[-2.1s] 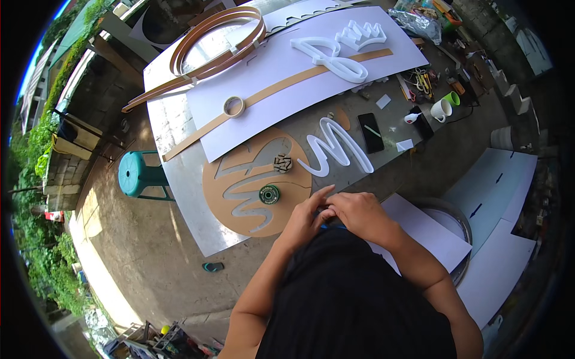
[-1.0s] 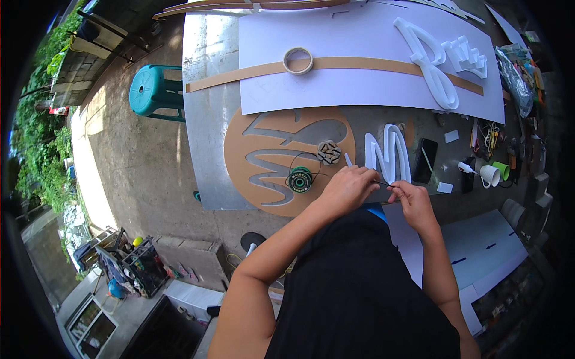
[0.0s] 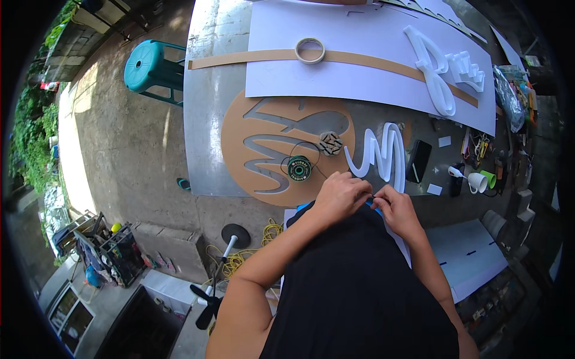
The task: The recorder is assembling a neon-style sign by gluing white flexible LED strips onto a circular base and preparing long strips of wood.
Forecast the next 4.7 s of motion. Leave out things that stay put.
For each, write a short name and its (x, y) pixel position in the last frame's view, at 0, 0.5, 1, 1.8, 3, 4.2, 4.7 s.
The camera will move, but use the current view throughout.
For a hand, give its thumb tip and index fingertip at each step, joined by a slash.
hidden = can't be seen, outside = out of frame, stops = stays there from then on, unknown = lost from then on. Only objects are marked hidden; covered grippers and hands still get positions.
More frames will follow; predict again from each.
green wire spool: (299, 168) (299, 168) (299, 168) (299, 168) (292, 160) (200, 157) (200, 157)
thin black wire: (319, 166) (320, 161) (320, 161) (350, 175) (394, 177) (253, 204) (228, 173)
left hand: (368, 196)/(366, 191) (366, 194)/(366, 190) (364, 195)/(365, 190) (317, 177)/(293, 159) (301, 162)/(278, 151) (242, 186)/(233, 167) (269, 190)/(268, 186)
right hand: (378, 197)/(379, 198) (375, 198)/(378, 199) (374, 200)/(376, 202) (404, 183)/(402, 183) (486, 203)/(484, 194) (298, 228)/(297, 224) (283, 187)/(285, 185)

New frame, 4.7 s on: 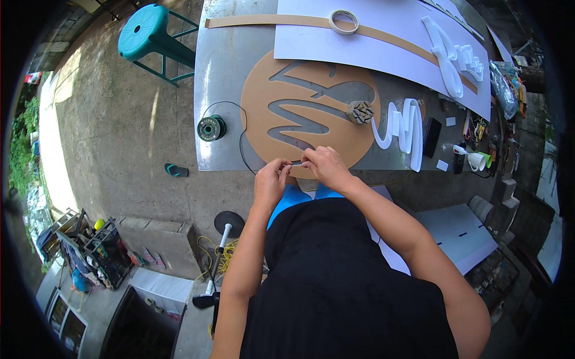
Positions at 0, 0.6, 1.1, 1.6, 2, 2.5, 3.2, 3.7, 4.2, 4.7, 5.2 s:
white zigzag M-shaped letter: (402, 129) (402, 129) (402, 129) (402, 129) (402, 129) (399, 128) (327, 139) (290, 132) (301, 129) (297, 130) (296, 129)
thin black wire: (242, 148) (242, 148) (238, 143) (238, 145) (230, 137) (233, 137) (239, 140) (249, 138) stops
bundle of short wooden pieces: (360, 112) (360, 112) (360, 112) (360, 112) (360, 112) (360, 112) (360, 112) (360, 112) (362, 111) (377, 121) (386, 120)
left hand: (289, 167)/(288, 163) (292, 155)/(288, 154) (285, 152)/(280, 152) (279, 157)/(274, 159) (249, 149)/(247, 147) (246, 157)/(251, 154) (254, 160)/(256, 155) (278, 169)/(270, 163) (277, 167)/(273, 163) (278, 169)/(274, 166) (282, 167)/(278, 163)
right hand: (306, 163)/(308, 161) (310, 148)/(309, 145) (336, 163)/(336, 160) (332, 165)/(331, 162) (411, 146)/(413, 142) (411, 139)/(412, 133) (362, 116)/(353, 109) (315, 106)/(308, 102) (358, 127)/(351, 106) (375, 131)/(375, 112) (330, 109)/(325, 102)

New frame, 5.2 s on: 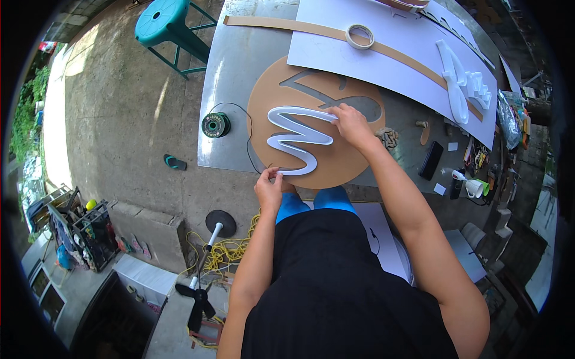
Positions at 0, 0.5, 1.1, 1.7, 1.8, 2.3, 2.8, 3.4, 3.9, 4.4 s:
thin black wire: (249, 142) (251, 142) (251, 141) (251, 140) (251, 140) (248, 138) (236, 134) (231, 148) (240, 158) (239, 138)
left hand: (280, 173)/(276, 169) (285, 170)/(280, 166) (285, 170)/(278, 165) (283, 157)/(280, 137) (281, 158)/(280, 138) (278, 170)/(268, 162) (257, 161)/(252, 159) (239, 171)/(243, 166) (254, 189)/(257, 183) (273, 158)/(265, 159)
right hand: (335, 121)/(331, 113) (346, 119)/(345, 117) (344, 118)/(342, 114) (349, 120)/(345, 112) (349, 121)/(346, 114) (338, 185)/(336, 176) (354, 203)/(355, 196) (442, 151)/(444, 148) (456, 147)/(456, 148) (377, 162)/(375, 161)

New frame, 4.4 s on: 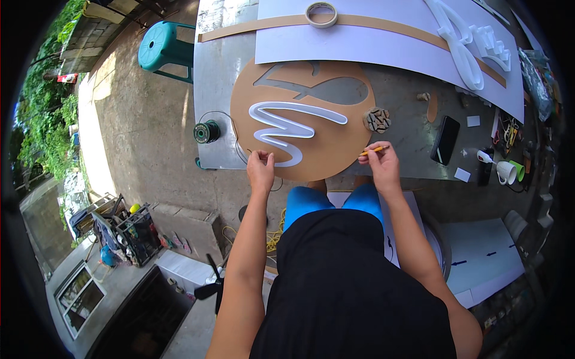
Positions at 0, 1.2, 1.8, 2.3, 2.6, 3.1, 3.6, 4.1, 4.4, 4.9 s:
short yellow pencil: (373, 151) (301, 146) (301, 144) (300, 145) (300, 144) (301, 144) (299, 142) (307, 144) (311, 144) (370, 169)
left hand: (272, 154)/(265, 156) (286, 148)/(270, 152) (285, 148)/(270, 152) (285, 147)/(269, 151) (285, 146)/(270, 150) (285, 144)/(270, 149) (283, 144)/(267, 148) (283, 144)/(267, 149) (282, 144)/(268, 148) (257, 168)/(262, 163)
right hand: (373, 148)/(371, 146) (300, 148)/(300, 142) (299, 147)/(300, 142) stops

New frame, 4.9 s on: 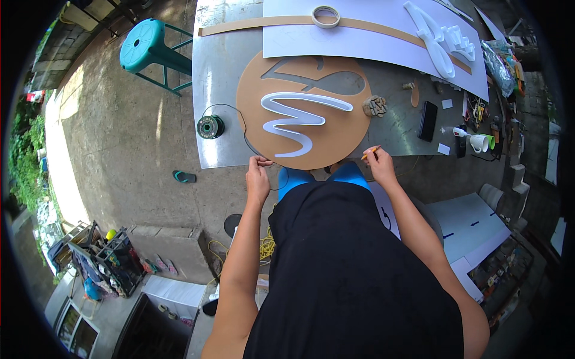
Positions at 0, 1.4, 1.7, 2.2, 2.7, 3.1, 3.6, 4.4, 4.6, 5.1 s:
white zigzag M-shaped letter: (296, 118) (296, 118) (296, 118) (296, 118) (294, 119) (295, 119) (294, 109) (442, 126) (438, 122) (444, 129)
thin black wire: (244, 133) (248, 142) (245, 139) (246, 139) (244, 142) (241, 144) (238, 142) (251, 99) (251, 99) hidden
short yellow pencil: (371, 152) (396, 142) (394, 139) (396, 138) stops
left hand: (259, 165)/(263, 159) (263, 176)/(266, 172) (263, 173)/(267, 169) (265, 173)/(269, 169) (255, 181)/(258, 176) (249, 189)/(252, 185) (242, 174)/(245, 171) (321, 122)/(325, 120) (333, 121)/(335, 119) (316, 125)/(315, 121)
right hand: (368, 149)/(366, 151) (391, 139)/(395, 146) (389, 135)/(394, 142) (387, 130)/(394, 131) (315, 110)/(315, 107) (314, 115)/(313, 114) (317, 116)/(319, 113) (430, 146)/(433, 148) (428, 143)/(430, 145) (434, 146)/(436, 146)

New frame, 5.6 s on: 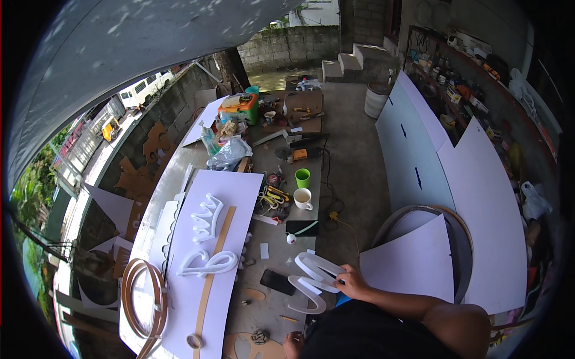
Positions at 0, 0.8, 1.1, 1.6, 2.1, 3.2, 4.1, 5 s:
white zigzag M-shaped letter: (314, 278) (363, 203) (358, 188) (362, 165) (375, 138) (341, 101) (307, 109) (307, 120)
yellow utility knife: (302, 109) (302, 109) (302, 109) (302, 109) (302, 109) (302, 109) (296, 121) (292, 127)
left hand: (291, 336)/(288, 332) (316, 304)/(314, 305) (318, 267)/(316, 269) (352, 197)/(348, 194) (376, 142)/(370, 147) (334, 100)/(336, 104) (311, 127)/(303, 125) (300, 119)/(288, 120)
right hand: (334, 284)/(336, 281) (380, 208)/(383, 207) (375, 191)/(378, 190) (376, 167)/(379, 166) (388, 139)/(391, 139) (352, 93)/(351, 95) (315, 100)/(318, 101) (314, 110)/(314, 112)

